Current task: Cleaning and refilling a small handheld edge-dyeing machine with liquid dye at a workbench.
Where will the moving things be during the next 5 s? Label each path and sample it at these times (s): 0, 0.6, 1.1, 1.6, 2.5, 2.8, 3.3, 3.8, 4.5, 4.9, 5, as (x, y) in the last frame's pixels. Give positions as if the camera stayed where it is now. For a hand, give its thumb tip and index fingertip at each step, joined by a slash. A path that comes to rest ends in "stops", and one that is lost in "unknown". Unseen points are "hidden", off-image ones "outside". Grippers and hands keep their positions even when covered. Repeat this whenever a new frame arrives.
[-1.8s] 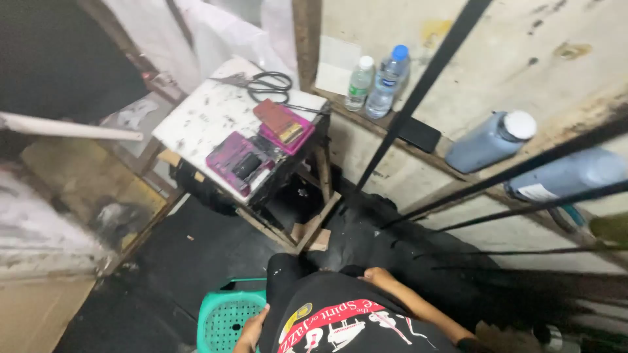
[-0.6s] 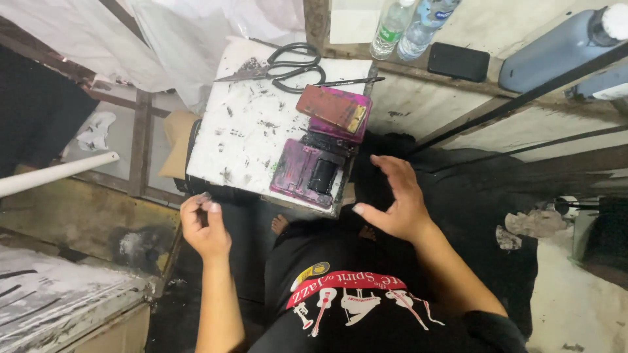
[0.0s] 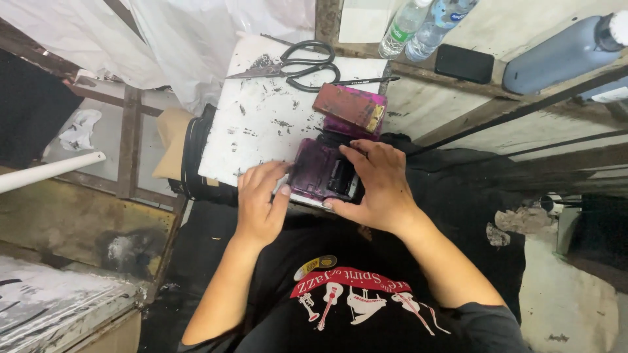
left hand: (286, 184)/(291, 168) (300, 194)/(290, 157) (300, 194)/(293, 160) (299, 201)/(302, 150) (305, 202)/(323, 154) (299, 205)/(318, 132) (295, 203)/(305, 128) (293, 201)/(309, 131) (294, 203)/(312, 143) stops
right hand: (332, 206)/(342, 148) (322, 202)/(332, 142) (340, 212)/(354, 153) (340, 206)/(351, 158) (335, 208)/(354, 159) (338, 207)/(351, 156) (323, 202)/(331, 149) (315, 204)/(338, 150) (315, 208)/(340, 158) stops

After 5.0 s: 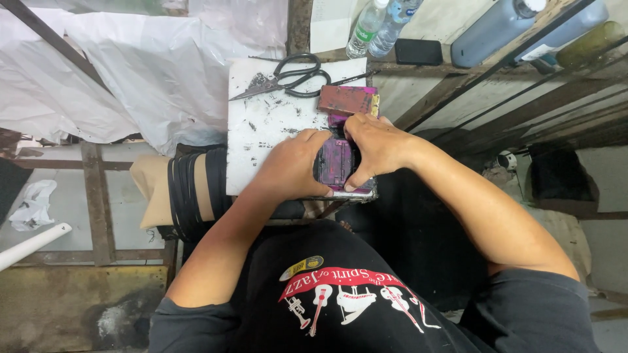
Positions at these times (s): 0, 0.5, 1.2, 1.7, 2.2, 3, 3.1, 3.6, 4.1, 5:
purple dye-stained machine lid: (336, 163) (335, 161) (342, 170) (342, 186) (341, 187) (343, 187) (344, 187) (349, 189) (345, 184) (318, 162)
thin dye-coated stick: hidden hidden (354, 133) (354, 133) (354, 133) (354, 133) (354, 133) (353, 128) (353, 130) (383, 136)
left hand: (330, 195)/(330, 137) (328, 195)/(327, 135) (330, 193)/(325, 121) (334, 193)/(324, 120) (330, 199)/(325, 130) (330, 184)/(328, 180) (331, 185)/(327, 183) (332, 192)/(326, 192) (329, 188)/(324, 188) (304, 167)/(293, 169)
right hand: (349, 195)/(356, 145) (349, 194)/(353, 138) (345, 187)/(360, 151) (360, 196)/(361, 196) (359, 187)/(364, 181) (358, 204)/(362, 189) (364, 211)/(368, 192) (373, 138)/(369, 135) (376, 139)/(371, 136) (390, 147)/(390, 142)

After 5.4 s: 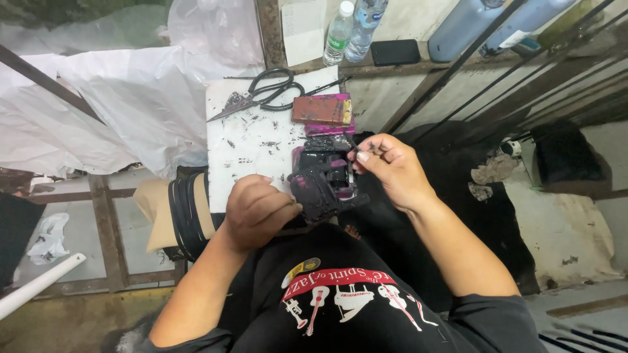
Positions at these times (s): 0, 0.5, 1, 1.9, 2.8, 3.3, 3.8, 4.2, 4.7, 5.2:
purple dye-stained machine lid: (314, 192) (309, 181) (304, 175) (288, 169) (290, 174) (292, 176) (301, 176) (302, 176) (278, 178) (279, 176)
thin dye-coated stick: (352, 144) (334, 150) (329, 151) (335, 200) (336, 203) (338, 199) (335, 189) (333, 181) (336, 192) (341, 200)
left hand: (298, 208)/(296, 207) (293, 189)/(285, 188) (293, 198)/(268, 158) (280, 191)/(265, 145) (290, 202)/(268, 149) (297, 202)/(269, 152) (311, 208)/(279, 155) (311, 208)/(281, 156) (284, 211)/(258, 154) (284, 209)/(260, 151)
right hand: (358, 155)/(358, 149) (350, 155)/(354, 148) (343, 159)/(348, 154) (350, 200)/(352, 197) (343, 203)/(342, 203) (340, 200)/(338, 199) (342, 192)/(339, 191) (344, 186)/(342, 187) (344, 197)/(344, 196) (355, 207)/(354, 206)

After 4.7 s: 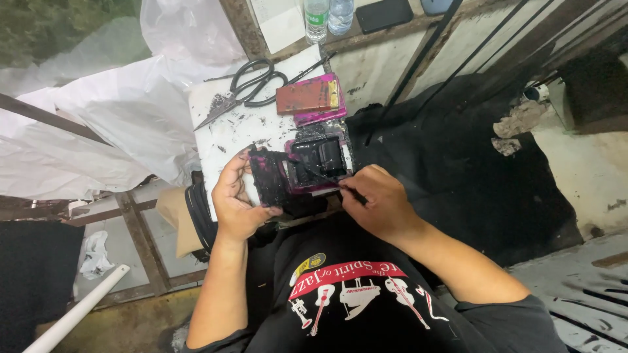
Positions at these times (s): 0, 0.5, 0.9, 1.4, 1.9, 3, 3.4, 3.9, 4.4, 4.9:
purple dye-stained machine lid: (271, 177) (272, 175) (273, 170) (276, 170) (280, 170) (280, 169) (285, 172) (282, 171) (268, 168) (284, 174)
thin dye-coated stick: (332, 183) (340, 189) (336, 166) (325, 170) (322, 170) (329, 164) (321, 161) (325, 166) (339, 189) (341, 185)
left hand: (282, 210)/(247, 156) (282, 208)/(248, 153) (278, 203)/(250, 146) (286, 205)/(254, 147) (287, 203)/(257, 145) (286, 202)/(261, 142) (296, 210)/(271, 149) (292, 209)/(269, 150) (270, 205)/(247, 144) (289, 210)/(262, 151)
right hand: (342, 186)/(342, 185) (355, 194)/(354, 194) (352, 175)/(350, 173) (337, 179)/(339, 176) (333, 177)/(332, 175) (354, 162)/(356, 169) (338, 155)/(341, 162) (341, 163)/(342, 167) (354, 191)/(354, 193) (358, 185)/(352, 187)

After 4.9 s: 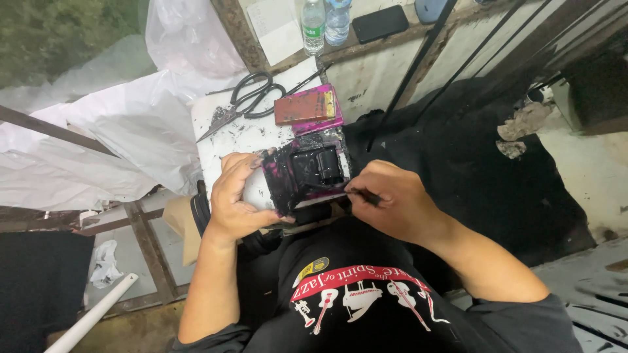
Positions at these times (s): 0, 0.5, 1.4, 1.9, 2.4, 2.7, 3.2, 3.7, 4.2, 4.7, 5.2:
purple dye-stained machine lid: (282, 181) (290, 191) (291, 192) (284, 187) (304, 196) (307, 198) (286, 194) (240, 162) (247, 146) (248, 159) (260, 167)
thin dye-coated stick: (337, 191) (326, 199) (323, 188) (341, 191) (326, 194) (327, 190) (327, 183) (355, 173) (339, 163) (313, 174) (302, 186)
left hand: (286, 216)/(259, 160) (299, 220)/(275, 171) (297, 222)/(275, 175) (292, 220)/(268, 176) (308, 226)/(299, 185) (308, 227)/(303, 187) (293, 226)/(271, 183) (231, 189)/(220, 143) (214, 155)/(243, 159) (212, 169)/(245, 149) (227, 184)/(252, 145)
right hand: (354, 191)/(348, 193) (344, 202)/(338, 204) (335, 194)/(339, 197) (358, 187)/(359, 190) (338, 192)/(336, 194) (329, 186)/(338, 190) (342, 190)/(346, 191) (368, 179)/(362, 178) (347, 166)/(343, 166) (322, 178)/(320, 175) (303, 185)/(302, 183)

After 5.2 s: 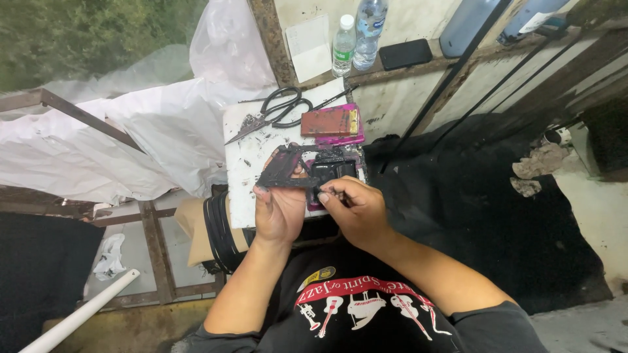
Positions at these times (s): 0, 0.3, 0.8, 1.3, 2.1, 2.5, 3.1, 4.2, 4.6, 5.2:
purple dye-stained machine lid: (286, 170) (286, 173) (288, 177) (287, 179) (270, 181) (280, 185) (292, 187) (266, 177) (257, 174) (234, 182)
thin dye-coated stick: (322, 192) (319, 198) (317, 203) (320, 206) (346, 206) (355, 192) (337, 186) (346, 203) (366, 208) (299, 140)
left hand: (254, 182)/(281, 149) (255, 190)/(281, 149) (261, 196)/(283, 154) (258, 198)/(282, 150) (271, 219)/(246, 159) (270, 222)/(256, 160) (279, 226)/(280, 158) (272, 216)/(240, 156) (262, 206)/(227, 155) (235, 204)/(212, 165)
right hand: (323, 192)/(323, 189) (319, 197)/(319, 197) (313, 204)/(312, 208) (319, 215)/(314, 213) (362, 216)/(364, 216) (374, 198)/(370, 202) (353, 188)/(353, 196) (366, 209)/(365, 210) (379, 214)/(377, 213) (322, 137)/(318, 138)

